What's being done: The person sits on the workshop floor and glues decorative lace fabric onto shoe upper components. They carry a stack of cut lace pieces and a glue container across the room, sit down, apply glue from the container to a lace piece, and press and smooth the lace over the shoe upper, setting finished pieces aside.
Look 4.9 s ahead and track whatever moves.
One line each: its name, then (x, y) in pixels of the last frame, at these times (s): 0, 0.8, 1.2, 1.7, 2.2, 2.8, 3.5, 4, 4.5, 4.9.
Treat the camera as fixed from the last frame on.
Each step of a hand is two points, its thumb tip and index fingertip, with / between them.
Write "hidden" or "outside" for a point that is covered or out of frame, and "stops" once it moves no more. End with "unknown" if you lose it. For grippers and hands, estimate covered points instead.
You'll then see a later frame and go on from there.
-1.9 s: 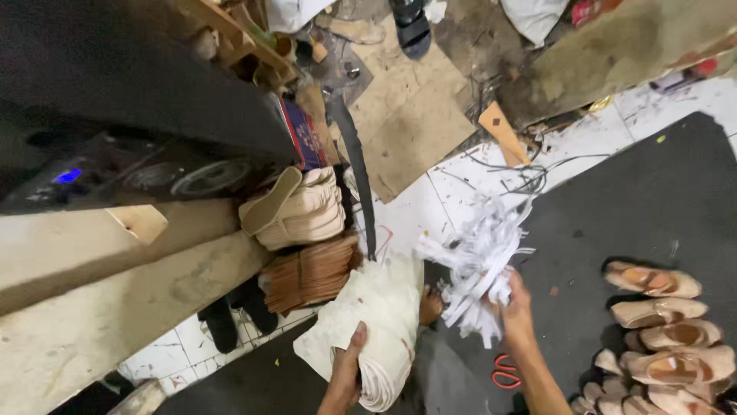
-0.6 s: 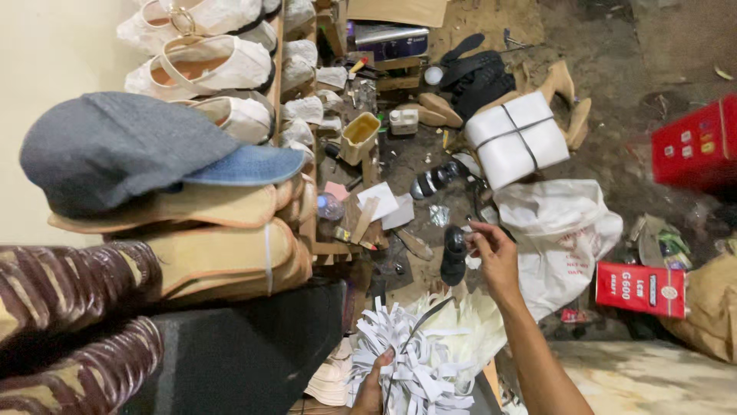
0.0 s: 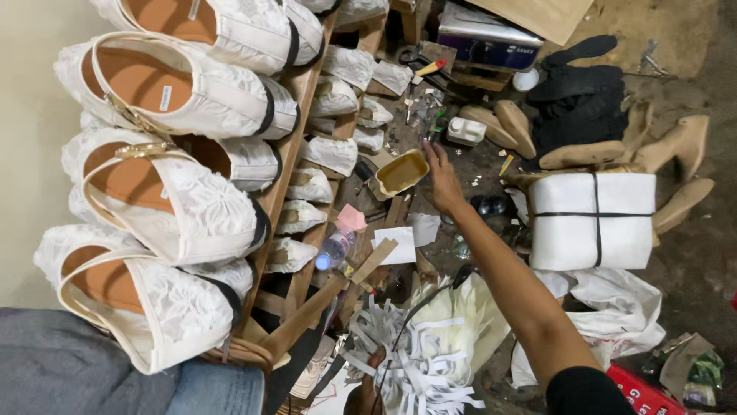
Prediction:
stack of cream lace pieces: (455, 323) (468, 298) (479, 329) outside outside outside outside outside outside outside
bundle of white strips: (412, 357) (422, 344) (422, 367) outside outside outside outside outside outside outside
cut plastic glue container: (401, 174) (432, 160) (505, 245) outside outside outside outside outside outside outside
left hand: (379, 355)/(400, 351) (386, 348)/(408, 343) (378, 358)/(401, 351) outside outside outside outside outside outside outside
right hand: (426, 192)/(425, 140) (452, 179)/(453, 141) (508, 273)/(548, 235) outside outside outside outside outside outside outside

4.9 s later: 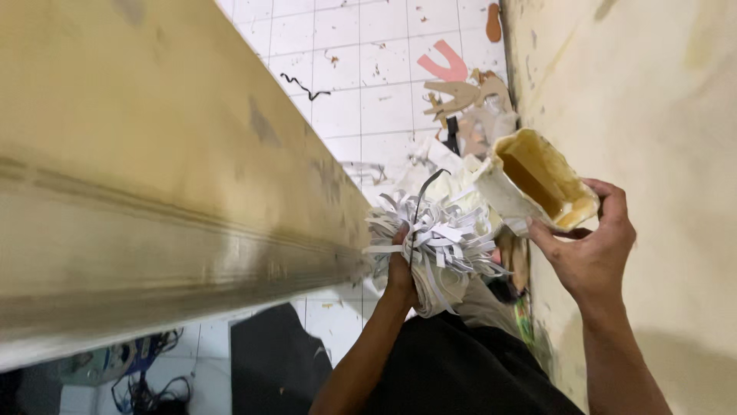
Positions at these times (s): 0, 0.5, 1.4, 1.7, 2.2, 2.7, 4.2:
stack of cream lace pieces: (443, 259) (373, 54) outside outside outside outside hidden
bundle of white strips: (432, 234) (368, 106) outside outside outside outside outside
cut plastic glue container: (539, 184) outside outside outside outside outside outside
left hand: (402, 224)/(434, 223) (344, 103)/(369, 96) outside outside outside outside/(326, 2) outside
right hand: (531, 216)/(580, 184) (393, 24)/outside outside outside outside outside outside

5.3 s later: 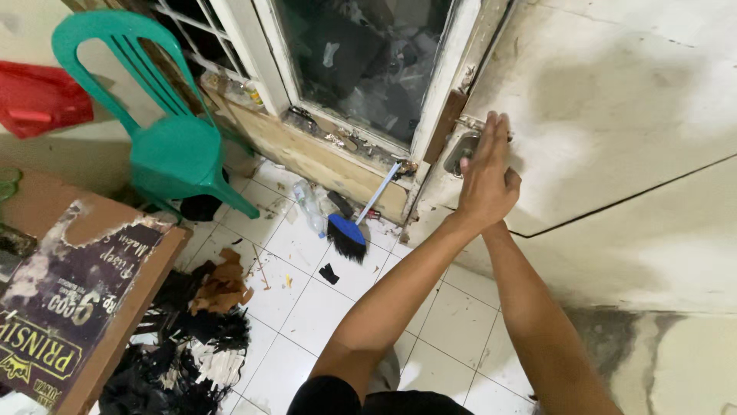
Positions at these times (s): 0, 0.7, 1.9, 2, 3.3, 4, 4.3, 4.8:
cream door with metal handle: (599, 150) (597, 114) hidden hidden hidden hidden hidden hidden
left hand: (507, 175)/(498, 119) (538, 154)/(509, 102) outside outside outside outside outside outside
right hand: (453, 183)/(458, 180) (473, 150)/(484, 142) (342, 242)/(349, 238) (284, 351)/(285, 342) outside outside outside outside

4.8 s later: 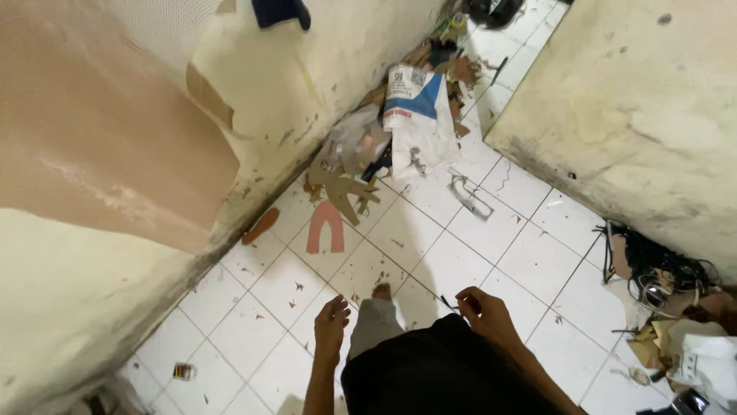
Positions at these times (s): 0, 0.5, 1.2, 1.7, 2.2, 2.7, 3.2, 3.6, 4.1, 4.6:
left hand: (343, 307)/(342, 295) (419, 65)/(422, 53) outside outside outside outside outside outside outside outside
right hand: (463, 301)/(461, 296) (476, 140)/(477, 137) outside outside outside outside outside outside outside outside

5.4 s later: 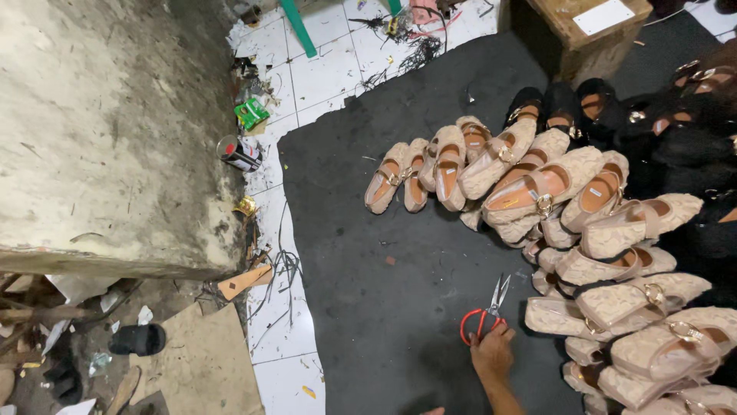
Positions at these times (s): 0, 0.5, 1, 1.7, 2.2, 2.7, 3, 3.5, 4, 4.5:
red-handled scissors: (488, 316) (454, 372) outside outside hidden hidden hidden hidden outside outside
left hand: (433, 382)/(448, 386) outside/(399, 405) outside outside unknown
right hand: (469, 320)/(503, 312) (423, 375)/(440, 379) outside unknown

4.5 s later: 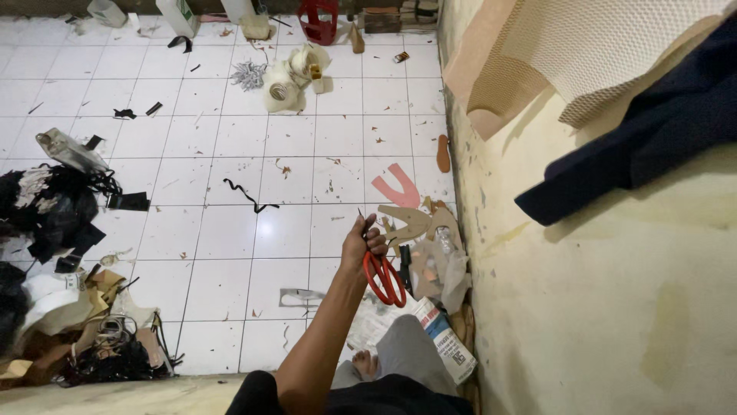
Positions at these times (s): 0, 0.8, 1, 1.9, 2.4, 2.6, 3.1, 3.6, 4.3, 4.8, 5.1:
red-handled scissors: (380, 269) (334, 136) (323, 110) (329, 35) (304, 54) (322, 62) (340, 26) (340, 38) (350, 67) stops
single cream lace piece: hidden hidden hidden hidden (273, 111) (269, 105) (272, 79) (276, 77) (293, 143) (294, 161) (289, 166)
left hand: (360, 217)/(372, 220) (312, 117)/(324, 118) (298, 100)/(309, 99) (307, 79)/(309, 86) (283, 116)/(279, 121) (276, 110)/(275, 113) (266, 81)/(267, 87) (293, 83)/(274, 90) (309, 137)/(302, 139) (313, 155)/(307, 157) (311, 166)/(308, 168)
right hand: (469, 353)/(467, 346) (407, 119)/(404, 116) (369, 61)/(363, 63) (333, 48)/(336, 48) (307, 68)/(307, 67) (324, 73)/(325, 74) (326, 33)/(325, 32) (333, 53)/(333, 52) (339, 78)/(335, 71) (325, 112)/(312, 94) (319, 108)/(311, 95)

